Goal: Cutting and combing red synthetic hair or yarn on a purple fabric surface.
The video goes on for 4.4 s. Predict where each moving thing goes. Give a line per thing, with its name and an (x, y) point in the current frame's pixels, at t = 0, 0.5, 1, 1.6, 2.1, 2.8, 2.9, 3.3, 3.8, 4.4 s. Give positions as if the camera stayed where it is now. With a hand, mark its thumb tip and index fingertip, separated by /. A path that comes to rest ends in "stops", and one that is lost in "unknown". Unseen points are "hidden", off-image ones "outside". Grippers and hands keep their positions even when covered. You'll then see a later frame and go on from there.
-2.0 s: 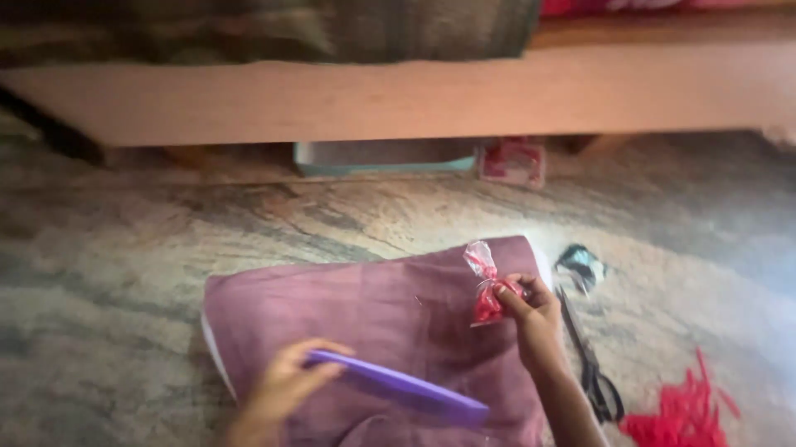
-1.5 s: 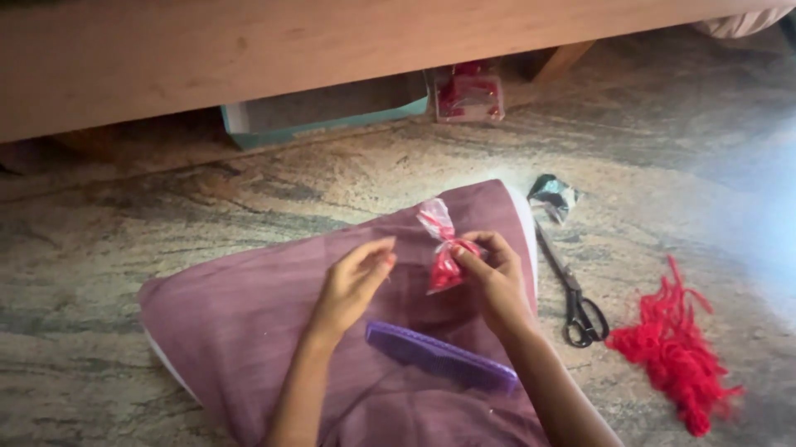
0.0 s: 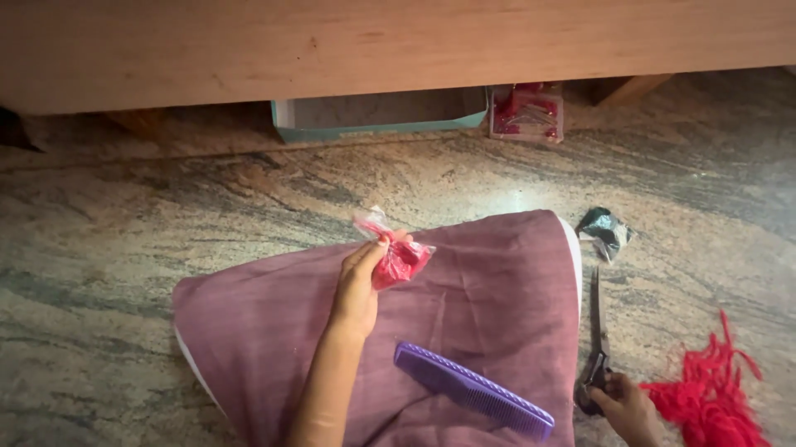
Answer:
black-handled scissors: (597, 348) (632, 357) (462, 337) (446, 344) (448, 342) (448, 338) (447, 337) (446, 338) (443, 332) (439, 334)
small clear plastic bag: (394, 252) (378, 251) (368, 253) (366, 255) (367, 253) (367, 255) (368, 255) (364, 252) (362, 239) (357, 243)
knotted red yarn bundle: (399, 262) (384, 259) (374, 265) (368, 266) (369, 266) (369, 269) (369, 269) (367, 267) (368, 250) (361, 255)
left hand: (379, 242)/(399, 232) (363, 241)/(382, 233) (362, 239)/(375, 229) (358, 241)/(371, 232) (358, 239)/(372, 230) (360, 242)/(373, 234) (359, 243)/(372, 235) (358, 241)/(372, 235) (354, 240)/(362, 234) (346, 240)/(362, 242)
right hand: (593, 389)/(608, 378) (598, 385)/(605, 394) (481, 401)/(471, 375) (467, 396)/(467, 391) (474, 393)/(480, 394) (480, 391)/(483, 394) (472, 393)/(462, 381) (469, 394)/(460, 373) (466, 387)/(466, 381) (456, 394)/(458, 378)

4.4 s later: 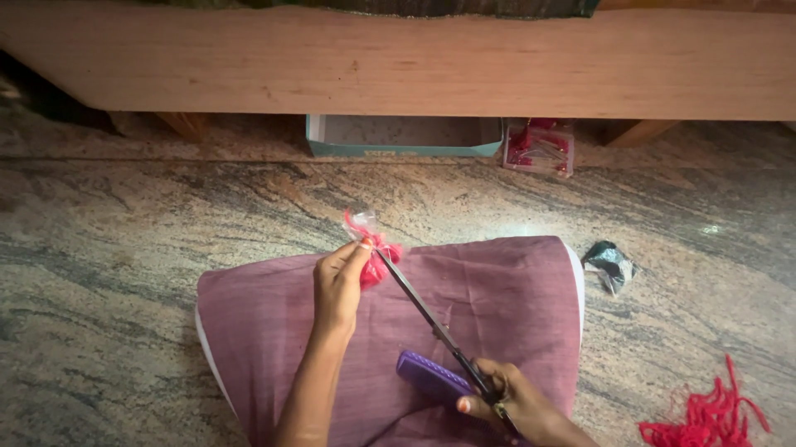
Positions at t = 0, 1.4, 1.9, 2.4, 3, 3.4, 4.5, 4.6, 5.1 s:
black-handled scissors: (448, 344) hidden hidden (496, 317) stops
small clear plastic bag: (374, 251) (499, 228) (572, 224) (498, 211) (438, 262) (436, 260) (437, 256) (430, 249) (431, 255)
knotted red yarn bundle: (377, 262) (500, 242) (569, 234) (495, 227) (439, 274) (440, 272) (426, 261) (418, 253) (422, 256)
left hand: (364, 247)/(379, 250) (460, 222)/(461, 223) (373, 131)/(364, 122) (456, 210)/(455, 206) (412, 252)/(421, 255) (406, 250)/(418, 253) (406, 263)/(411, 248) (396, 249)/(403, 237) (397, 244)/(402, 232)
right hand: (460, 407)/(463, 391) (510, 231)/(510, 225) (575, 234)/(595, 233) (515, 219)/(507, 212) (475, 252)/(473, 254) (473, 251)/(470, 254) (486, 255)/(469, 257) (481, 261)/(462, 256) (444, 271)/(432, 268)

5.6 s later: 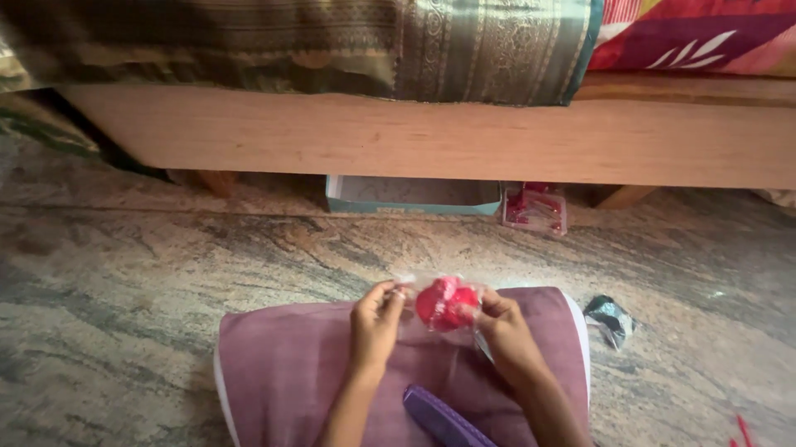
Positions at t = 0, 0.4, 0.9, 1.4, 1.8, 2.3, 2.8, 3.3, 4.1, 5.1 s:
black-handled scissors: (488, 351) (488, 351) (488, 351) (488, 351) (488, 351) (488, 351) (488, 351) (488, 351) (488, 351) (519, 378)
small clear plastic bag: (433, 302) (409, 273) (404, 207) (389, 192) hidden hidden hidden hidden hidden hidden
knotted red yarn bundle: (446, 305) (573, 333) (551, 361) (539, 339) (489, 320) (438, 279) (453, 321) (450, 327) (429, 260) (377, 211)
left hand: (403, 293)/(409, 285) (373, 277)/(380, 270) (380, 220)/(380, 216) (408, 234)/(405, 225) (478, 304)/(480, 288) (438, 270)/(441, 268) (445, 279)/(450, 287) (440, 311)/(436, 313) (338, 244)/(357, 250) (377, 228)/(381, 213)
right hand: (465, 311)/(454, 298) (575, 327)/(559, 304) (559, 367)/(548, 349) (542, 343)/(536, 317) (499, 311)/(492, 301) (505, 301)/(501, 282) (485, 287)/(482, 288) (500, 291)/(482, 290) (561, 274)/(548, 264) (527, 400)/(532, 387)

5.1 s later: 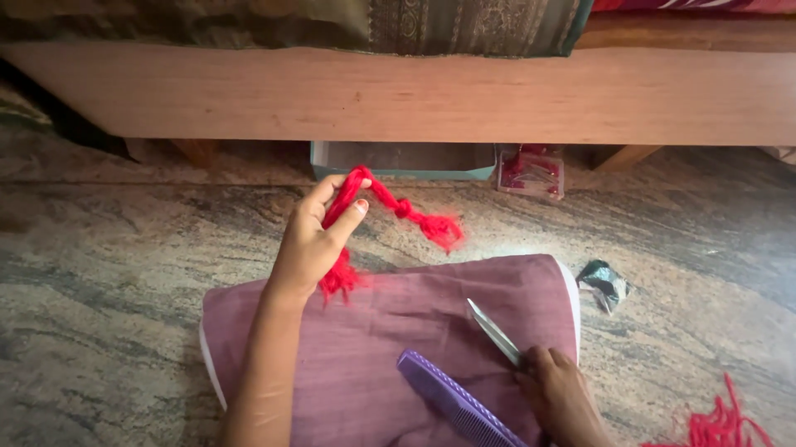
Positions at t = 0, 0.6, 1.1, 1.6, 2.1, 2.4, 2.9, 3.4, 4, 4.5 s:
black-handled scissors: (512, 351) (513, 382) hidden hidden hidden hidden hidden hidden hidden hidden
knotted red yarn bundle: (364, 186) (320, 218) (364, 208) (397, 259) (408, 246) (430, 274) (411, 274) (424, 282) (433, 277) (464, 276)
left hand: (364, 204)/(369, 188) (334, 190)/(337, 177) (366, 194)/(370, 200) (386, 219)/(394, 231) (386, 224)/(373, 196) (405, 238)/(403, 226) (404, 242)/(405, 236) (418, 255)/(418, 251) (419, 247)/(420, 246) (440, 247)/(442, 240)
right hand: (521, 373)/(526, 360) (540, 400)/(541, 389) (473, 395)/(458, 368) (414, 244)/(401, 236) (424, 238)/(422, 234) (424, 243)/(430, 230) (425, 248)/(423, 231) (433, 258)/(431, 241) (455, 265)/(448, 258) (498, 304)/(495, 294)

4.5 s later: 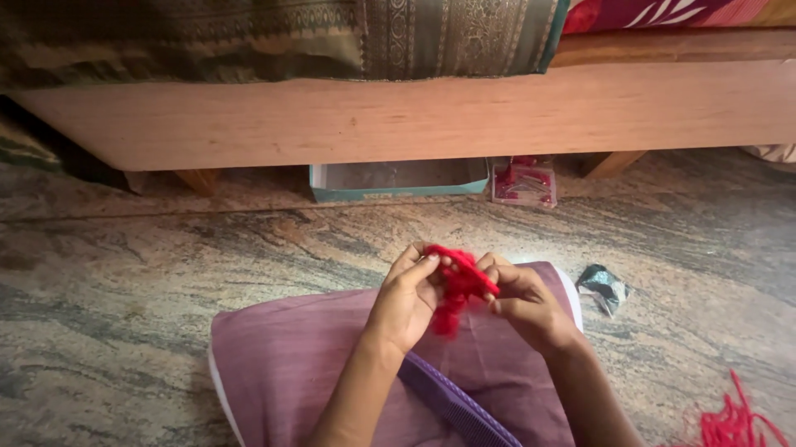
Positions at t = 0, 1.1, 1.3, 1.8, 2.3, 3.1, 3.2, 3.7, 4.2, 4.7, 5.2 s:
knotted red yarn bundle: (459, 284) (480, 269) (439, 272) (442, 253) (478, 254) (512, 256) (511, 257) (487, 287) (479, 284) (437, 284) (454, 292)
left hand: (435, 257)/(436, 250) (423, 254)/(434, 222) (420, 237)/(428, 215) (446, 265)/(462, 234) (346, 281)/(349, 267) (505, 257)/(501, 243) (505, 256)/(498, 249) (476, 257)/(467, 258) (463, 254)/(465, 257) (420, 249)/(427, 248) (440, 249)/(444, 258)
right hand: (493, 310)/(490, 300) (553, 259)/(536, 260) (517, 278)/(506, 283) (481, 254)/(468, 244) (615, 229)/(609, 236) (525, 265)/(523, 253) (525, 266)/(519, 254) (497, 274)/(487, 250) (489, 263)/(487, 255) (461, 280)/(448, 277) (490, 280)/(476, 262)

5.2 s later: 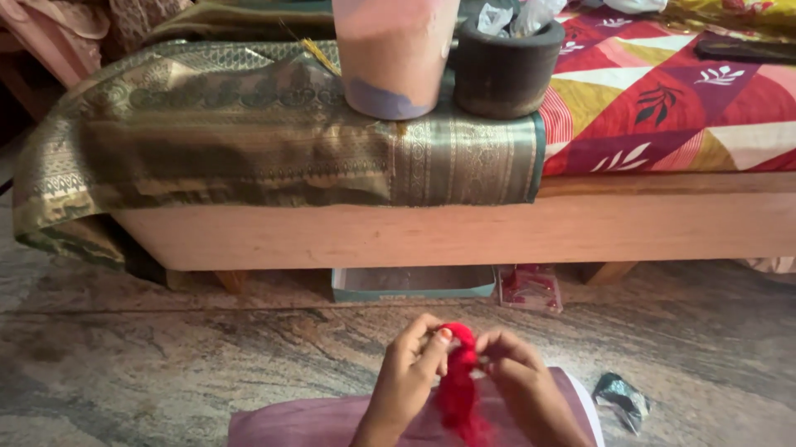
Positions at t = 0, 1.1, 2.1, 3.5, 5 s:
purple comb: outside outside outside outside (688, 391)
knotted red yarn bundle: (460, 376) (485, 337) (484, 288) hidden hidden
left hand: (446, 334)/(451, 343) (466, 345)/(468, 329) (433, 290)/(432, 283) outside (258, 421)/(243, 405)
right hand: (493, 366)/(481, 348) (535, 311)/(522, 331) (575, 294)/(574, 315) unknown

